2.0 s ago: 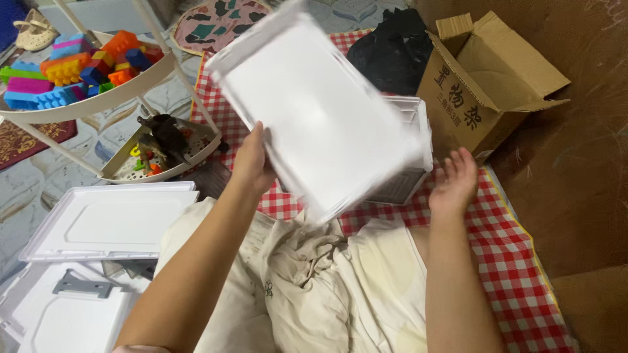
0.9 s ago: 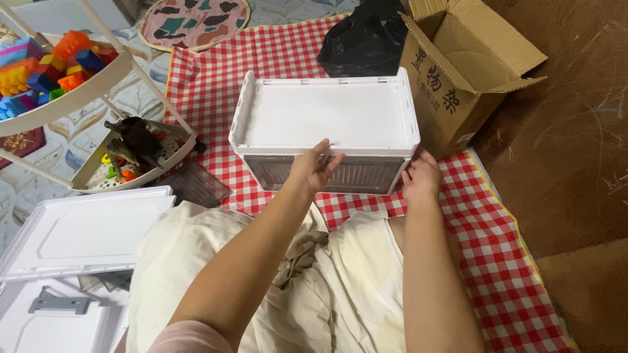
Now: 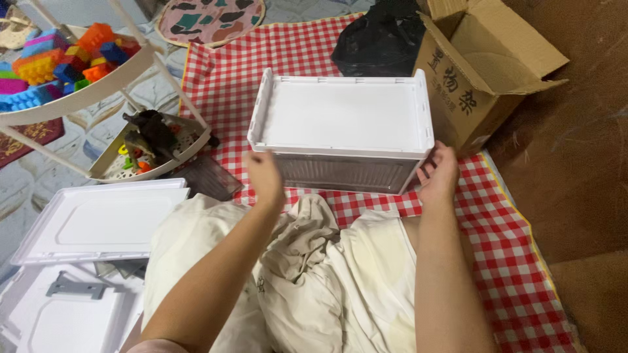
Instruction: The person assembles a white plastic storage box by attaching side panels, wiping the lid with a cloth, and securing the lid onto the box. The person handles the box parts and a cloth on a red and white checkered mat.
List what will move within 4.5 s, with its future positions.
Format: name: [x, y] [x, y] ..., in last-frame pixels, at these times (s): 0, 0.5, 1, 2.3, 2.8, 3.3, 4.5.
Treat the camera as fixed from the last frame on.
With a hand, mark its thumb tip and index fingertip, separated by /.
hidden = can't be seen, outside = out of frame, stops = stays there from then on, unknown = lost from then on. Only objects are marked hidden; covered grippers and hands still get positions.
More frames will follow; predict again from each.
white plastic box lid with raised ends: [341, 114] [340, 115] [335, 127] [348, 139] [346, 139] [344, 140] [345, 132]
white storage box with smoky door: [341, 171] [340, 171] [332, 181] [344, 187] [340, 186] stops
left hand: [268, 148]/[264, 153] [248, 134]/[251, 139] [239, 142]/[242, 146] [267, 80]/[259, 97] [264, 81]/[264, 89] [264, 82]/[265, 92] [259, 107]/[251, 112]
right hand: [443, 147]/[436, 140] [433, 139]/[434, 144] [427, 145]/[422, 151] [425, 86]/[425, 96] [418, 86]/[421, 94] [421, 87]/[422, 93] [435, 116]/[438, 139]

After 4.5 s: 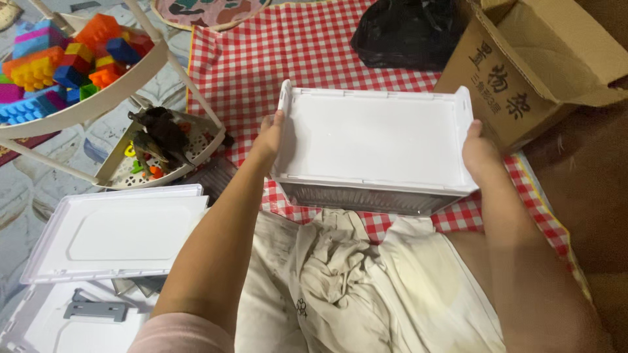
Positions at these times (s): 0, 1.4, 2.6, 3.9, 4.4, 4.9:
left hand: [278, 113]/[267, 115] [285, 132]/[275, 135] [286, 133]/[275, 126] [285, 144]/[276, 123] [282, 136]/[276, 125] [272, 137]/[267, 130]
right hand: [477, 122]/[474, 144] [460, 144]/[474, 134] [458, 134]/[468, 133] [459, 148]/[469, 124] [456, 150]/[475, 130] [487, 159]/[475, 153]

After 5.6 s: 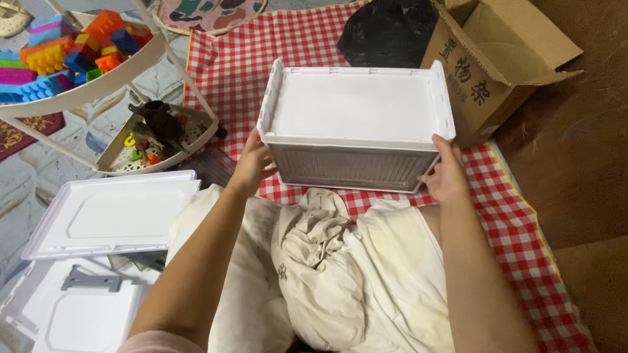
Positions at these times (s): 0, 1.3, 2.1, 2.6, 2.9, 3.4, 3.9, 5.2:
white storage box with smoky door: [351, 165] [364, 159] stops
long white embossed side panel: [120, 215] [120, 215] [120, 215] [120, 215] [90, 226] [96, 214] [226, 242] [256, 240]
cream cloth with flower print: [317, 255] [317, 255] [337, 259] [339, 259] [338, 260] [336, 263] [319, 242] [335, 274]
left hand: [272, 151]/[264, 125] [221, 189]/[214, 171] [175, 253]/[162, 237] [166, 256]/[157, 242] [77, 268]/[62, 259] outside [90, 274]/[99, 266] [137, 271]/[152, 262]
right hand: [437, 139]/[443, 135] [395, 166]/[402, 175] [338, 218]/[341, 211] [337, 222]/[344, 211] [344, 214]/[354, 218] [340, 215]/[343, 217] [383, 162]/[366, 154] [345, 201]/[370, 192]

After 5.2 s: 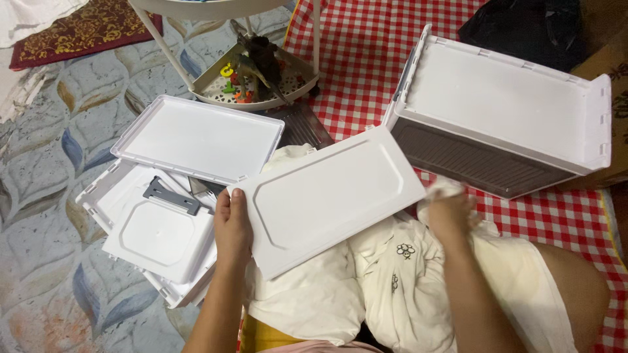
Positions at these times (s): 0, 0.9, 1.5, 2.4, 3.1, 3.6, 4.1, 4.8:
long white embossed side panel: [326, 200] [295, 195] [299, 192] [293, 196] [324, 203] [323, 211] [326, 195] [325, 192]
cream cloth with flower print: [412, 255] [384, 235] [451, 197] [446, 214] [369, 209] [403, 246] [408, 220] [398, 248]
left hand: [237, 191]/[247, 187] [220, 187]/[226, 168] [207, 187]/[218, 170] [212, 187]/[217, 169] [245, 192]/[250, 178] [252, 182]/[262, 168] [251, 182]/[259, 169] [245, 186]/[253, 168]
right hand: [437, 189]/[463, 188] [380, 173]/[387, 158] [560, 142]/[542, 127] [542, 170]/[535, 148] [273, 177]/[279, 156] [379, 169]/[398, 163] [348, 186]/[362, 157] [425, 176]/[417, 171]

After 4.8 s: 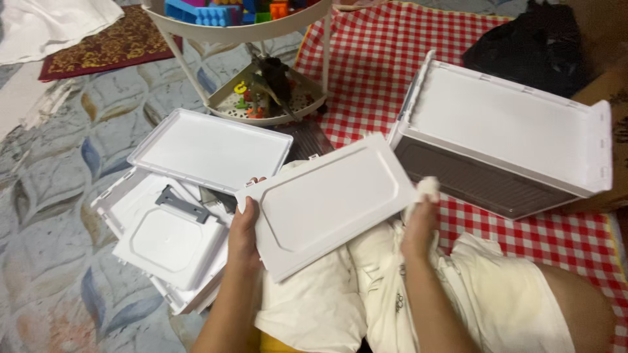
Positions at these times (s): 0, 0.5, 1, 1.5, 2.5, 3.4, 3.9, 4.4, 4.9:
long white embossed side panel: [328, 206] [307, 171] [304, 173] [305, 188] [307, 207] [276, 183] [337, 209] [325, 224] [343, 199]
cream cloth with flower print: [397, 265] [367, 253] [378, 236] [383, 247] [399, 249] [409, 230] [367, 263] [400, 258] [366, 250]
left hand: [250, 196]/[259, 179] [250, 193]/[244, 178] [243, 192]/[244, 176] [249, 189]/[254, 177] [230, 228]/[227, 231] [180, 224]/[195, 212] [236, 206]/[249, 203] [234, 200]/[249, 196] [232, 199]/[247, 197]
right hand: [426, 195]/[419, 189] [292, 275]/[295, 268] [303, 228]/[300, 204] [352, 173]/[361, 161] [449, 194]/[431, 174] [447, 180]/[439, 158] [269, 277]/[270, 269] [352, 201]/[371, 180] [250, 261]/[275, 243]

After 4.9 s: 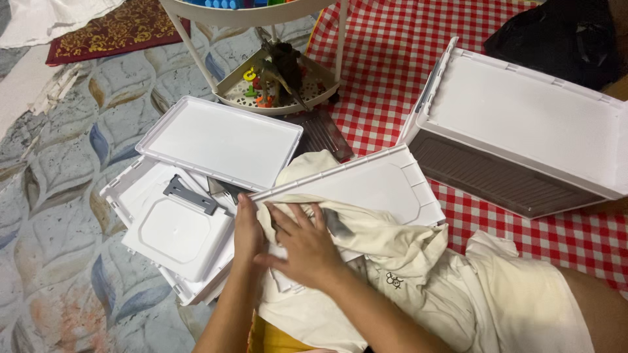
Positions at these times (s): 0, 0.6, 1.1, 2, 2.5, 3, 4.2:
long white embossed side panel: [353, 196] [340, 222] [336, 226] [335, 230] [333, 226] [361, 198] [351, 213]
cream cloth with flower print: [378, 250] [418, 246] [410, 261] [411, 261] [409, 252] [381, 250] [417, 256]
left hand: [240, 196]/[255, 193] [246, 195]/[262, 187] [248, 196]/[261, 188] [249, 195]/[268, 190] [248, 193]/[270, 188] [252, 201]/[278, 199] [254, 196]/[276, 200]
right hand: [259, 260]/[284, 241] [332, 209]/[344, 187] [355, 190]/[370, 176] [370, 182]/[399, 182] [331, 215]/[341, 200] [270, 257]/[274, 227] [354, 268]/[361, 250]

